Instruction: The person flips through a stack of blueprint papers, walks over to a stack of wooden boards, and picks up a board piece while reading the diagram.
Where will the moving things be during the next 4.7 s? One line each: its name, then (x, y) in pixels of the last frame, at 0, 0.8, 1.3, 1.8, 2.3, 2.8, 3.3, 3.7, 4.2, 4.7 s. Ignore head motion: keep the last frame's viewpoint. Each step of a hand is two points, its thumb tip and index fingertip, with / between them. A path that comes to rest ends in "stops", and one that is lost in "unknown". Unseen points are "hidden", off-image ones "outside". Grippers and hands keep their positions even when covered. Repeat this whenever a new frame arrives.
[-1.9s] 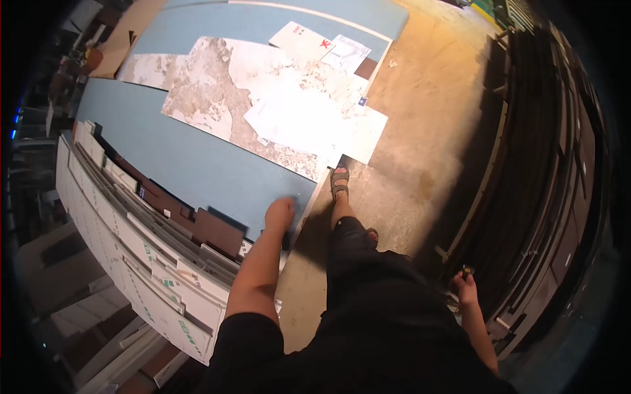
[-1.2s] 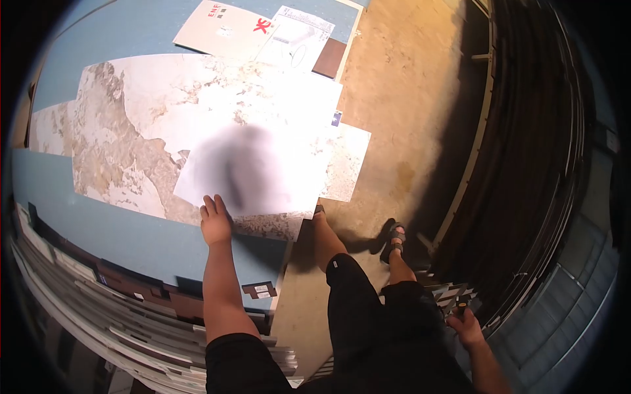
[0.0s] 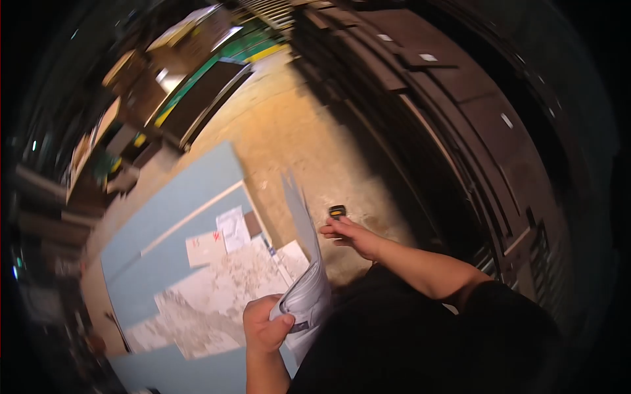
stapled stack of blueprint papers: (304, 276) (494, 150) (495, 149) (496, 150) (499, 151) (500, 150) (503, 152) (516, 143) (501, 114) (499, 115)
left hand: (289, 318)/(293, 304) (490, 101)/(485, 107) (485, 132)/(498, 122) (472, 143)/(486, 139) (478, 146)/(486, 141) (483, 141)/(483, 142) (485, 141)/(482, 140) (490, 142)/(494, 137) (480, 66)/(477, 64) (490, 143)/(501, 136)
right hand: (333, 221)/(326, 223) (522, 188)/(521, 187) (509, 184)/(515, 196) (515, 185)/(517, 192) (517, 189)/(514, 191) (516, 193)/(512, 194) (511, 190)/(513, 189) (531, 156)/(529, 159) (507, 183)/(521, 183) (501, 181)/(517, 178)

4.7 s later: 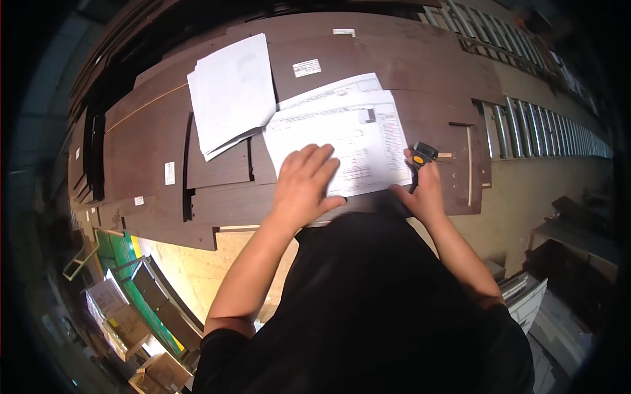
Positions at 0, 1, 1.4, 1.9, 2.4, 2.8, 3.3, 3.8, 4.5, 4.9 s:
stapled stack of blueprint papers: (296, 128) (316, 127) (315, 126) (308, 130) (311, 137) (310, 136) (308, 129) (308, 129) (305, 126) (314, 123)
left hand: (338, 199)/(336, 162) (337, 197)/(340, 187) (336, 194)/(334, 190) (215, 114)/(220, 123) (215, 118)/(218, 122) (201, 113)/(202, 120) (256, 123)/(242, 99) (264, 141)/(259, 120) (265, 132)/(258, 123) (260, 127)/(257, 123)
right hand: (396, 186)/(411, 153) (412, 165)/(417, 153) (429, 163)/(423, 152) (404, 166)/(416, 151) (402, 168)/(415, 151) stops

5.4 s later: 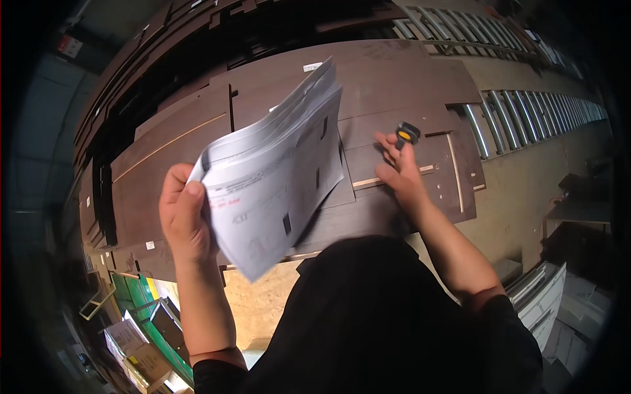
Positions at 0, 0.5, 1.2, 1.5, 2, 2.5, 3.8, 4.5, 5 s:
stapled stack of blueprint papers: (274, 172) (310, 210) (333, 199) (325, 199) (316, 194) (314, 198) (322, 194) stops
left hand: (192, 180)/(199, 177) (197, 181)/(207, 182) (233, 212)/(241, 187) (240, 213)/(240, 190) (240, 211)/(238, 189) (238, 212)/(236, 189) (246, 223)/(244, 193) (244, 226)/(243, 195) (242, 226)/(239, 193)
right hand: (380, 167)/(386, 139) (383, 182)/(347, 158) (396, 178)/(378, 144) (395, 177)/(383, 148) (398, 172)/(395, 142) (403, 173)/(397, 143) (414, 169)/(407, 138) stops

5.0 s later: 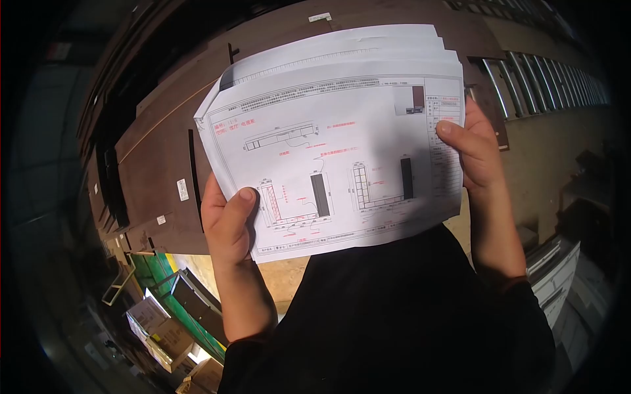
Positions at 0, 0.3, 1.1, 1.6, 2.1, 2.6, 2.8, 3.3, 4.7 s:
stapled stack of blueprint papers: (333, 145) (336, 144) (352, 145) (358, 145) (352, 146) (355, 144) (342, 144) (351, 142) (341, 141)

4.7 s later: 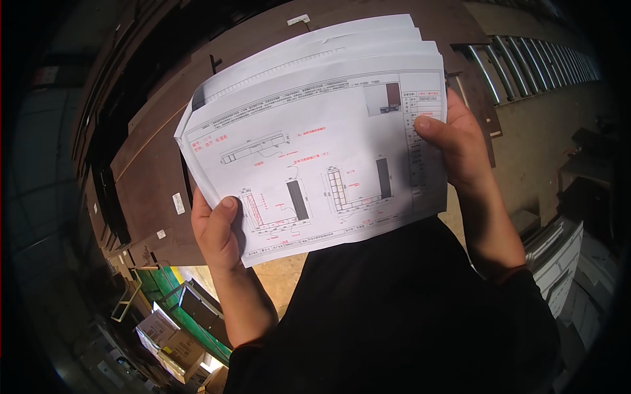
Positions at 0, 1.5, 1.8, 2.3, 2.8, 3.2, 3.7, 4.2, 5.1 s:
stapled stack of blueprint papers: (317, 146) (327, 146) (323, 147) (315, 147) (315, 148) (315, 150) (316, 151) (392, 202) (426, 158)
left hand: (227, 199)/(221, 166) (226, 200)/(222, 170) (229, 200)/(224, 168) (227, 200)/(223, 167) (226, 201)/(222, 170) (227, 203)/(223, 170) (228, 204)/(223, 170) (237, 228)/(243, 163) (376, 86)/(403, 79)
right hand: (421, 119)/(408, 85) (430, 122)/(409, 86) (426, 121)/(406, 87) (418, 121)/(407, 88) (419, 122)/(407, 89) (420, 121)/(409, 88) (423, 124)/(409, 90) (468, 224)/(454, 181) (427, 207)/(440, 193)

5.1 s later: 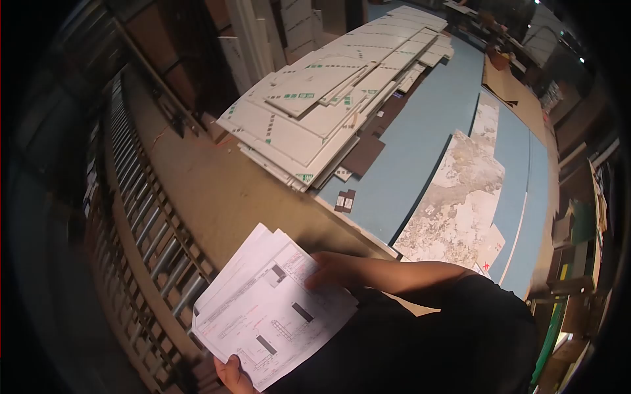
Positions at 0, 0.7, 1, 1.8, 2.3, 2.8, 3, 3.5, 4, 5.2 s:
stapled stack of blueprint papers: (271, 305) (292, 195) (334, 164) (335, 159) (333, 151) (332, 150) (334, 142) (331, 129) (328, 112) (326, 95)
small white board with green lettering: (314, 87) (314, 87) (314, 87) (308, 81) (308, 79) (306, 83) (308, 85) (287, 72) stops
left hand: (234, 359)/(221, 338) (240, 199)/(246, 192) (254, 149)/(257, 149) (270, 98)/(272, 101) (269, 106)/(271, 110) (278, 101)/(280, 104) (280, 100)/(281, 101) (254, 74)/(257, 70) stops
right hand: (306, 290)/(293, 278) (325, 210)/(326, 196) (355, 181)/(361, 173) (326, 167)/(340, 174) (319, 157)/(336, 165) (318, 153)/(338, 164) (323, 149)/(341, 158) (327, 143)/(344, 152) (326, 131)/(341, 135) (327, 112)/(343, 117)

